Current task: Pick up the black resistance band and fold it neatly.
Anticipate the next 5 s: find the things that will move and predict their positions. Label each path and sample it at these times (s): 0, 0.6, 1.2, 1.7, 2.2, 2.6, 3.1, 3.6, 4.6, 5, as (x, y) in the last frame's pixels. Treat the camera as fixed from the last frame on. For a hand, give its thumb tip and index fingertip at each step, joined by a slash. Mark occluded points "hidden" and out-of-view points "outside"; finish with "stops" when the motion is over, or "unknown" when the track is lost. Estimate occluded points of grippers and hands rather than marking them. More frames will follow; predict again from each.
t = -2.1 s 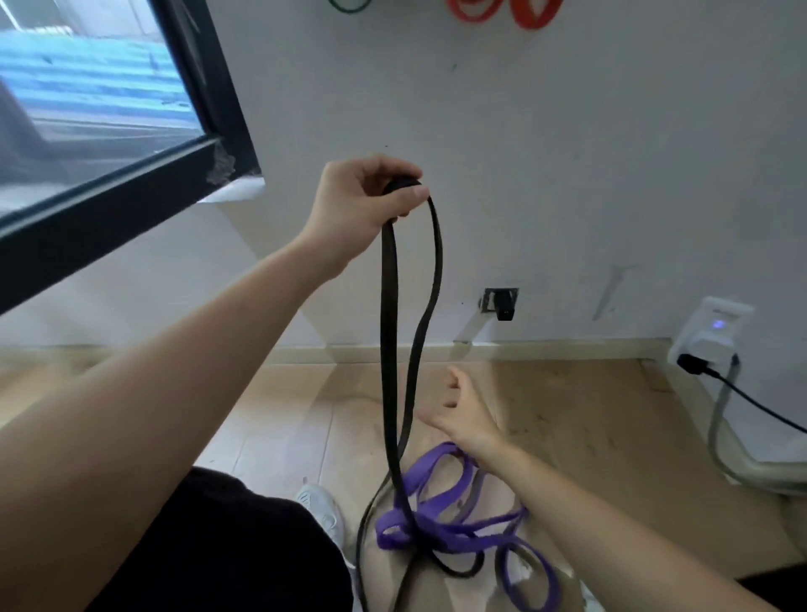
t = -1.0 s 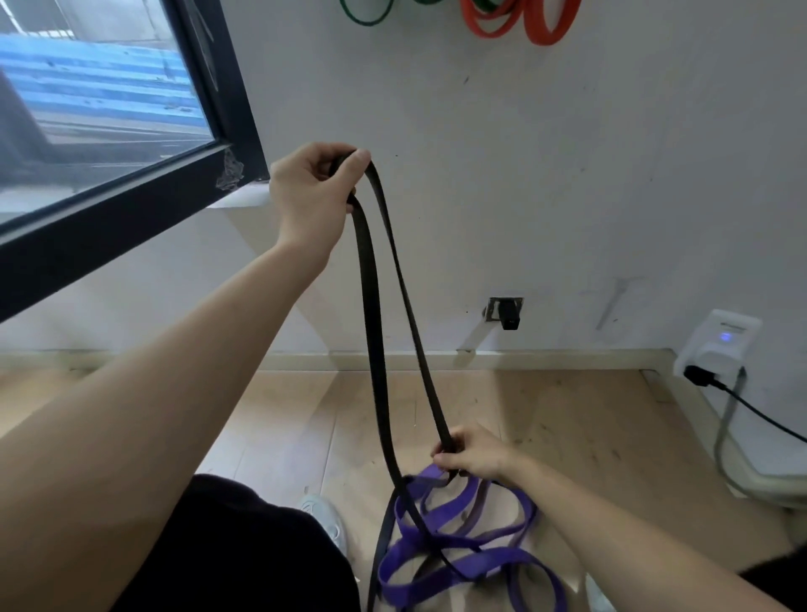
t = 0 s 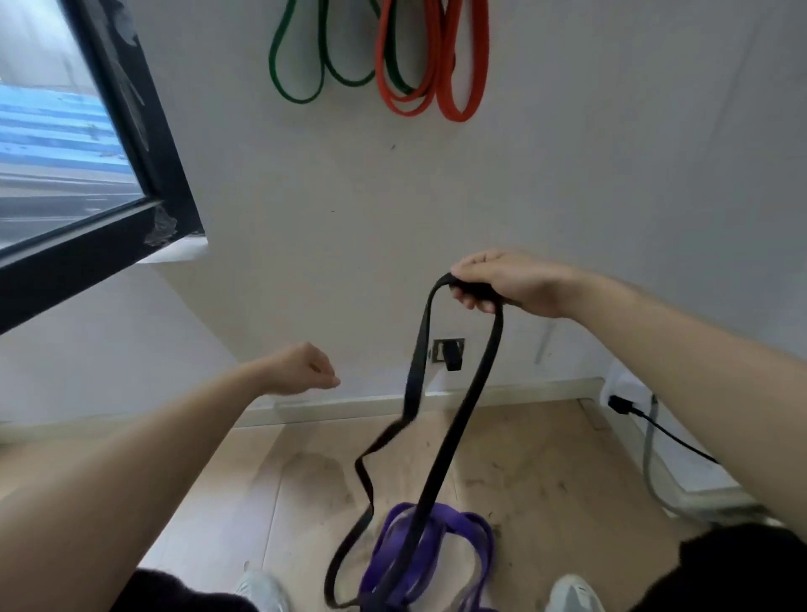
black resistance band: (441, 448) (474, 374) (458, 374) (423, 369) (403, 383) (413, 362) (405, 329) (420, 377) (404, 319) (423, 336)
left hand: (334, 381)/(326, 385) (507, 310)/(482, 273) (497, 327)/(497, 333) (462, 294)/(451, 301) (439, 344)/(427, 337) (431, 349)/(427, 349) (429, 288)/(427, 276) (442, 318)/(439, 308) (420, 290)/(424, 274) (439, 302)/(444, 285)
right hand: (451, 267)/(454, 295) (490, 223)/(502, 222) (563, 212)/(554, 216) (527, 320)/(524, 280) (450, 331)/(449, 331) (479, 261)/(472, 258) (517, 278)/(512, 278) (446, 327)/(444, 317) (512, 288)/(504, 287) (456, 328)/(450, 312)

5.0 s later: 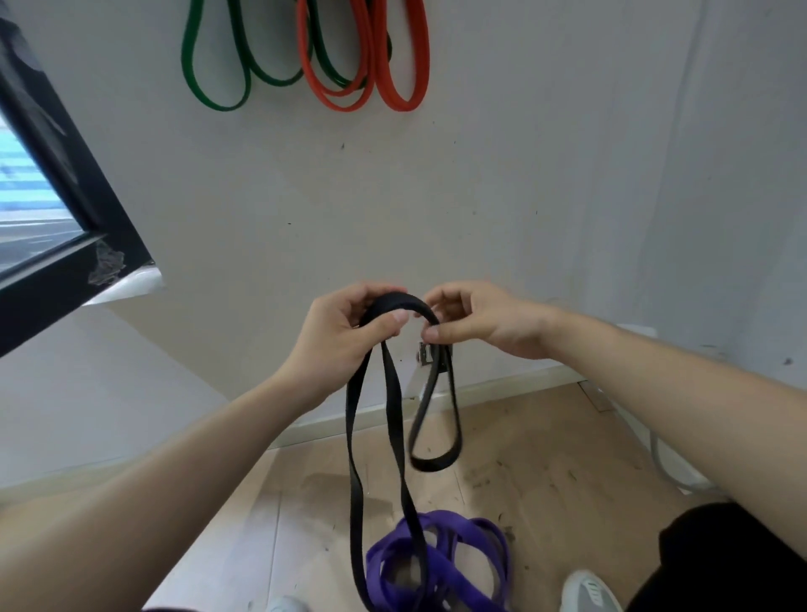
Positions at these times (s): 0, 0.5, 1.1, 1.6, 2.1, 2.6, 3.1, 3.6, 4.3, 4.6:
black resistance band: (388, 353) (404, 338) (381, 297) (419, 335) (413, 300) (414, 326) (431, 292) (431, 305) (443, 316) (441, 277)
left hand: (400, 315)/(403, 294) (419, 352)/(420, 335) (393, 316)/(389, 289) (419, 345)/(410, 318) (396, 334)/(385, 312) (413, 337)/(406, 309) (402, 365)/(402, 350) (381, 345)/(388, 321) (410, 355)/(406, 337) (392, 355)/(384, 343)
right hand: (424, 340)/(418, 322) (435, 287)/(428, 275) (477, 318)/(465, 296) (424, 307)/(417, 296) (470, 291)/(462, 286) (416, 335)/(412, 321) (453, 275)/(447, 270) (491, 307)/(483, 301) (427, 314)/(420, 302) (466, 283)/(458, 271)

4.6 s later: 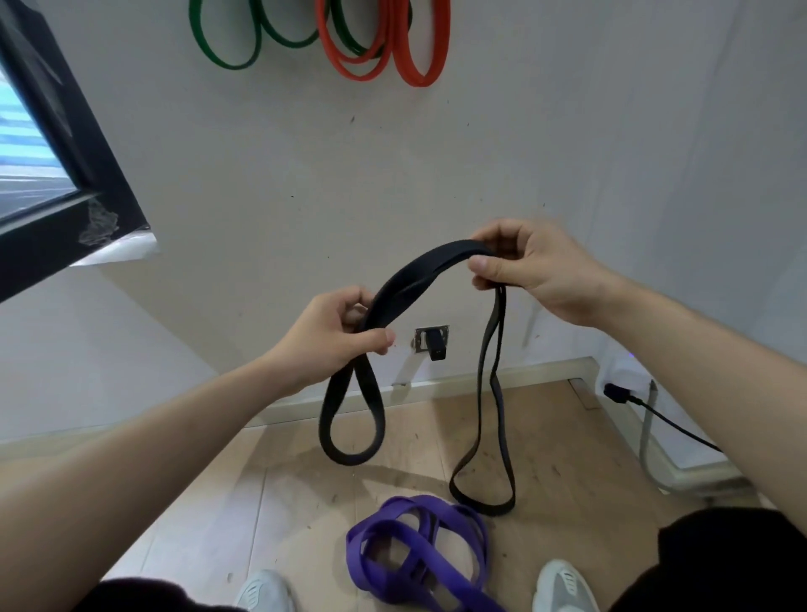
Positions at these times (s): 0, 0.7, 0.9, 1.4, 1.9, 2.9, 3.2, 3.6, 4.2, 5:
black resistance band: (448, 259) (446, 317) (450, 312) (451, 300) (451, 316) (486, 318) (491, 303) (516, 303) (556, 299) (563, 325)
left hand: (392, 335)/(385, 322) (383, 310)/(382, 323) (383, 313)/(387, 341) (426, 355)/(430, 330) (405, 338)/(421, 339) (406, 397)/(406, 379) (417, 397)/(408, 366) (432, 400)/(422, 383) (485, 406)/(486, 374) (409, 318)/(419, 333)
right hand: (473, 266)/(466, 254) (449, 328)/(433, 314) (446, 321)/(430, 304) (433, 303)/(424, 295) (422, 325)/(407, 295) (460, 289)/(452, 274) (480, 278)/(473, 261) (508, 270)/(500, 252) (557, 259)/(548, 239) (562, 327)/(551, 311)

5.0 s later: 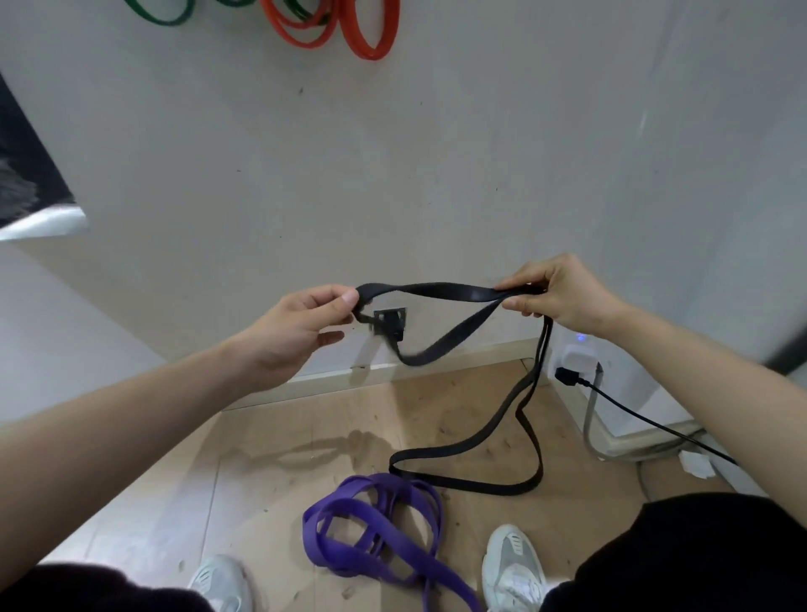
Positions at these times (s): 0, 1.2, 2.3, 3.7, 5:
black resistance band: (504, 303) (488, 288) (420, 337) (383, 356) (380, 368)
left hand: (356, 296)/(366, 311) (333, 295)/(331, 294) (395, 304)/(395, 304) (378, 304)/(377, 290) (381, 294)/(379, 281)
right hand: (506, 305)/(496, 290) (493, 292)/(485, 281) (411, 339)/(403, 308) (379, 288)/(369, 266) (379, 295)/(358, 242)

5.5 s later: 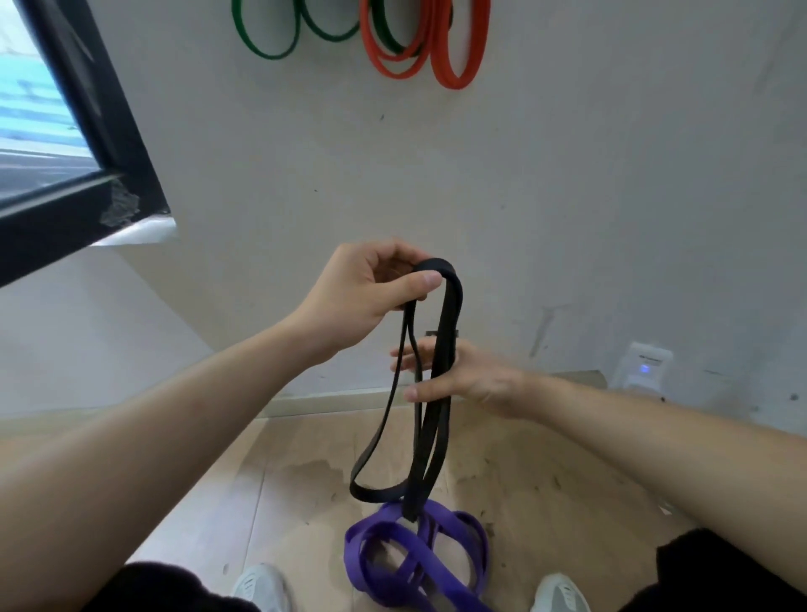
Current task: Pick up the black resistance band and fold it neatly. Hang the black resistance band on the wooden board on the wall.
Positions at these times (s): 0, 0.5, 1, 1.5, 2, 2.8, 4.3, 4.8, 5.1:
black resistance band: (435, 379) (405, 374) (429, 337) (453, 313) (446, 323) (477, 231) outside outside outside
left hand: (434, 278)/(436, 271) (357, 239)/(362, 234) (307, 266)/(312, 262) (344, 360)/(355, 329) (443, 326)/(442, 325) (416, 228)/(421, 231) outside outside outside
right hand: (406, 396)/(393, 357) (387, 413)/(385, 409) (447, 365)/(440, 349) (465, 308)/(457, 283) (452, 329)/(446, 300) (508, 240)/(493, 203) outside outside outside

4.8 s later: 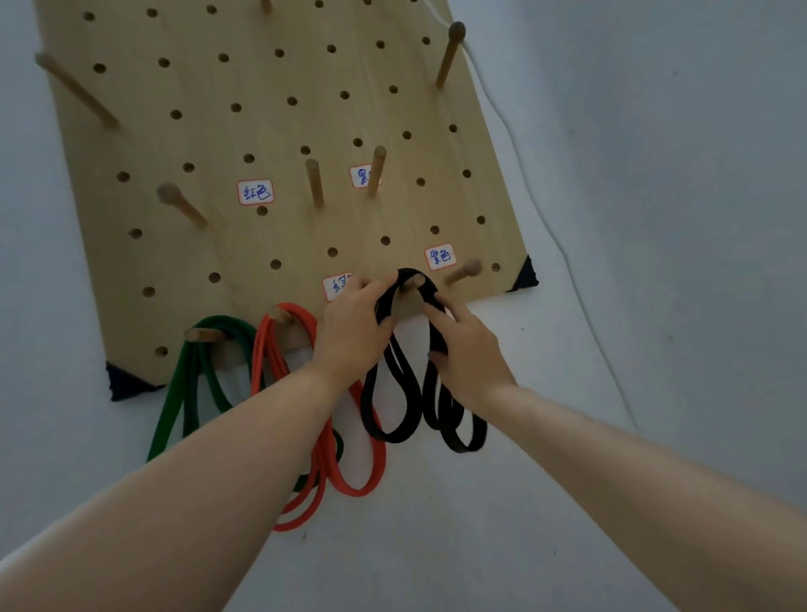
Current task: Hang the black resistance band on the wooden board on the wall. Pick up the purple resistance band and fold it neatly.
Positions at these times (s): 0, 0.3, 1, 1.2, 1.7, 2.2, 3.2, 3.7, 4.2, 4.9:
black resistance band: (422, 353) (422, 349) (448, 412) stops
left hand: (391, 311)/(394, 265) (398, 347)/(384, 286) outside outside unknown
right hand: (435, 353)/(423, 295) (416, 380)/(410, 324) outside outside unknown

